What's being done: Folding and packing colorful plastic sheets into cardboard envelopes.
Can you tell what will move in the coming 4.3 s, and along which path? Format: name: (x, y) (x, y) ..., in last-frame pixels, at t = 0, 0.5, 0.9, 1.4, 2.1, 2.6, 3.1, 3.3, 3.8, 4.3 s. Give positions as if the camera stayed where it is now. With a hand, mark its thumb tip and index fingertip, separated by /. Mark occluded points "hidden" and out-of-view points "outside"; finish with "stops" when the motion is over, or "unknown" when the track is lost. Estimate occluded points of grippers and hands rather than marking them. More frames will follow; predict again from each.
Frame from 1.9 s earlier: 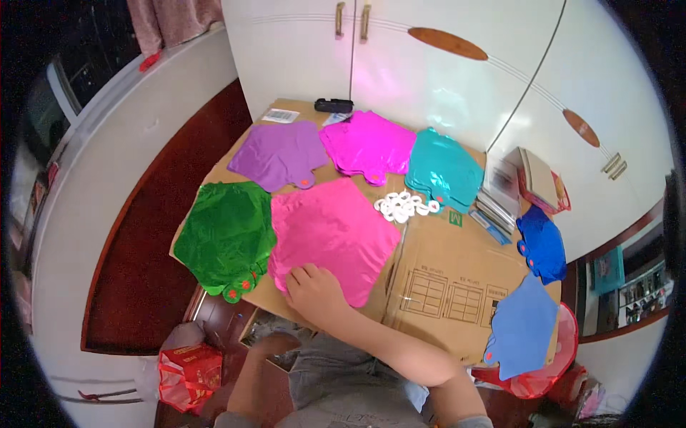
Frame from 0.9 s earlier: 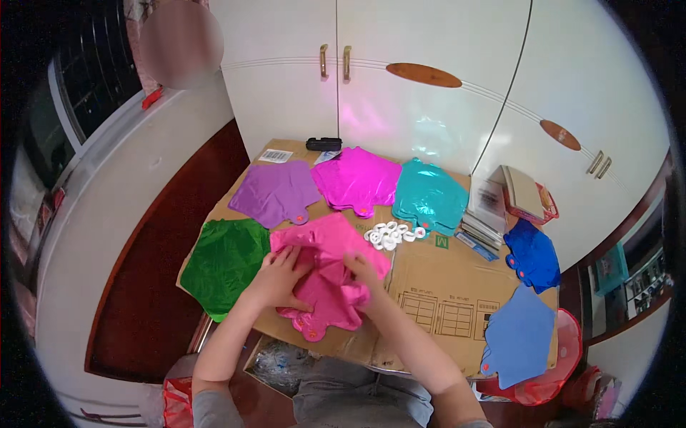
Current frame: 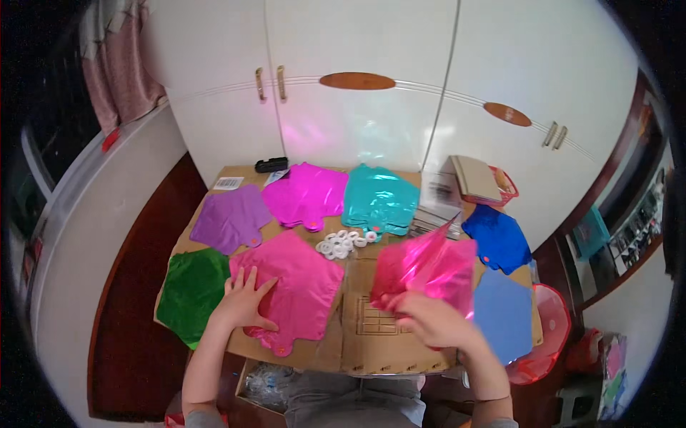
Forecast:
pink foil sheet: (427, 273) (410, 298) (403, 301) stops
light blue foil sheet: (502, 316) (502, 316) (500, 317) (503, 316) (504, 323) (579, 266) (510, 243) (502, 240) stops
dark blue foil sheet: (496, 238) (496, 238) (496, 238) (496, 238) (496, 238) (496, 238) (496, 238) (496, 238) (496, 238) (473, 217)
left hand: (276, 331)/(272, 278) (382, 337)/(393, 307) (374, 338)/(386, 305) (425, 343)/(439, 320) (456, 326)/(469, 317) (457, 330)/(475, 317) (435, 315)/(448, 296) (440, 302)/(451, 284) (464, 251)/(472, 234) (472, 252)/(479, 231)
right hand: (399, 325)/(396, 310) (418, 340)/(427, 320) (461, 330)/(466, 326) (462, 322)/(471, 321) (525, 331)/(526, 329) (558, 252)/(557, 245) (478, 247)/(481, 248) (477, 246)/(478, 247) (471, 243)/(477, 244) (478, 240)/(482, 245)

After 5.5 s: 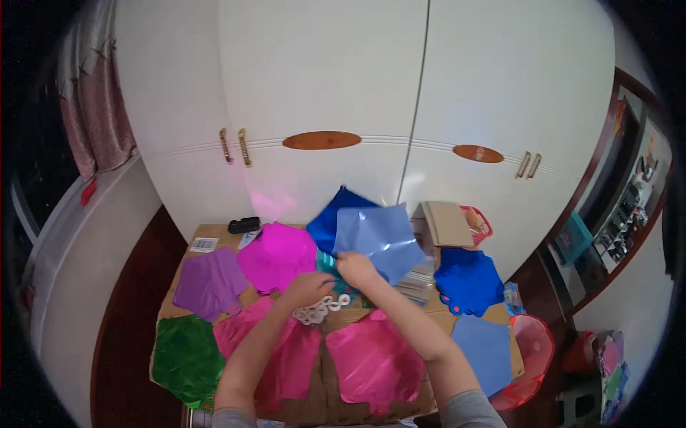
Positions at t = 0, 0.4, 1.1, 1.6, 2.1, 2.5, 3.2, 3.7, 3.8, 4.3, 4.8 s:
light blue foil sheet: (377, 241) (357, 257) (374, 253) (384, 234) (399, 206) (343, 130) (292, 258) (296, 256) (293, 256) (325, 249) (285, 260)
dark blue foil sheet: (334, 217) (316, 244) (333, 237) (426, 154) (427, 101) (350, 162) (253, 253) (253, 254) (251, 253) (275, 229) (302, 155)
teal foil sheet: (330, 267) (332, 268) (335, 268) (389, 198) (387, 157) (330, 178) hidden hidden hidden hidden (328, 136)
magenta foil sheet: (278, 257) (278, 257) (278, 257) (278, 257) (278, 257) (278, 257) (274, 274) (272, 286) (271, 286) (277, 257) (339, 175)
left hand: (335, 288)/(336, 282) (309, 287)/(312, 281) (323, 284)/(324, 278) (327, 286)/(325, 280) (328, 288)/(325, 281) (332, 288)/(327, 281) (262, 309)/(259, 303) (254, 288)/(254, 283) (256, 286)/(257, 283) (273, 287)/(270, 276) (278, 290)/(279, 272)
right hand: (342, 267)/(344, 265) (327, 282)/(331, 281) (339, 260)/(344, 263) (426, 166)/(428, 166) (416, 112)/(419, 108) (335, 161)/(327, 155) (268, 289)/(269, 285) (268, 283)/(272, 277) (267, 283)/(273, 275) (287, 248)/(290, 244) (353, 155)/(358, 151)

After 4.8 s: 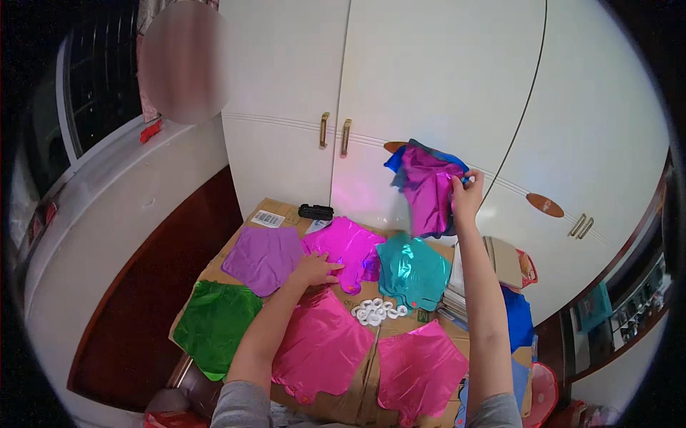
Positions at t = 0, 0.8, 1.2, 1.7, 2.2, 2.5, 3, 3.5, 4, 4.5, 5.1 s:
light blue foil sheet: (354, 256) (285, 254) (287, 253) (298, 223) (316, 176) (254, 310) (249, 331) (254, 328) (273, 321) (417, 321) (427, 378)
dark blue foil sheet: (397, 160) (238, 253) (242, 254) (287, 200) (300, 146) (203, 311) (199, 314) (200, 324) (227, 296) (475, 245) (381, 352)
teal foil sheet: (434, 152) hidden hidden hidden hidden hidden (243, 287) (242, 289) hidden hidden (431, 334)
purple foil sheet: (263, 257) (262, 276) (262, 286) (278, 234) (296, 179) hidden hidden hidden (274, 357) (408, 303) hidden
green foil sheet: (217, 324) (217, 324) (217, 324) (217, 324) (217, 324) (217, 324) (217, 324) (198, 359) (207, 331) (427, 226) (396, 343)
left hand: (338, 282)/(342, 265) (247, 284)/(242, 281) (254, 285)/(254, 280) (257, 289)/(247, 265) (247, 287)/(234, 263) (224, 347)/(220, 321) (222, 337)/(215, 323) (200, 359)/(200, 357) (214, 354)/(196, 331) (217, 354)/(197, 328) (376, 376)/(379, 366)
right hand: (454, 177)/(459, 175) (275, 292)/(274, 287) (274, 284)/(277, 280) (304, 238)/(305, 239) (303, 206)/(301, 196) (238, 349)/(238, 348) (230, 374)/(231, 372) (222, 363)/(225, 358) (229, 329)/(232, 327) (445, 274)/(448, 270) (394, 422)/(393, 413)

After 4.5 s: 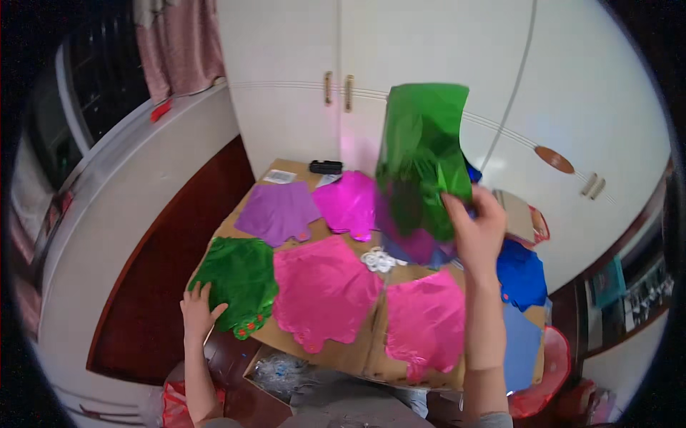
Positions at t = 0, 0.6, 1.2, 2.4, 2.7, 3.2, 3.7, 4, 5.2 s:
light blue foil sheet: (418, 251) (438, 328) (433, 329) (417, 336) (419, 339) (425, 330) (419, 322) (413, 331) (410, 344)
dark blue foil sheet: (472, 171) (391, 298) (386, 301) (409, 286) (414, 286) (418, 282) (400, 280) (395, 288) (398, 299)
green foil sheet: (423, 155) (389, 281) (383, 281) (427, 270) (423, 273) (422, 271) (401, 275) (407, 278) (403, 293)
left hand: (230, 307)/(211, 283) (386, 324)/(390, 315) (379, 322)/(384, 310) (391, 309)/(395, 290) (401, 305)/(400, 283) (394, 333)/(399, 297) (383, 374)/(382, 359) (392, 400)/(392, 398) (386, 387)/(391, 395)
right hand: (444, 202)/(447, 198) (403, 375)/(402, 365) (446, 361)/(460, 337) (445, 306)/(451, 290) (443, 302)/(447, 286) (452, 333)/(470, 295) (446, 304)/(458, 285) (444, 314)/(453, 295) (432, 283)/(435, 283)

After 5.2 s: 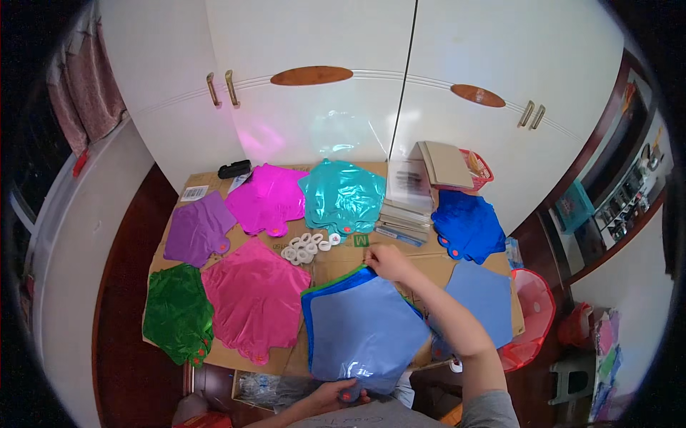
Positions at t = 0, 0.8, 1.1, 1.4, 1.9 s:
light blue foil sheet: (362, 330) (377, 333) (372, 336) stops
dark blue foil sheet: (334, 287) (360, 287) (351, 291) stops
right hand: (367, 260)/(370, 259) (396, 271)/(394, 272) (386, 276)/(381, 274) (388, 277)/(384, 276) (385, 283)/(382, 280)

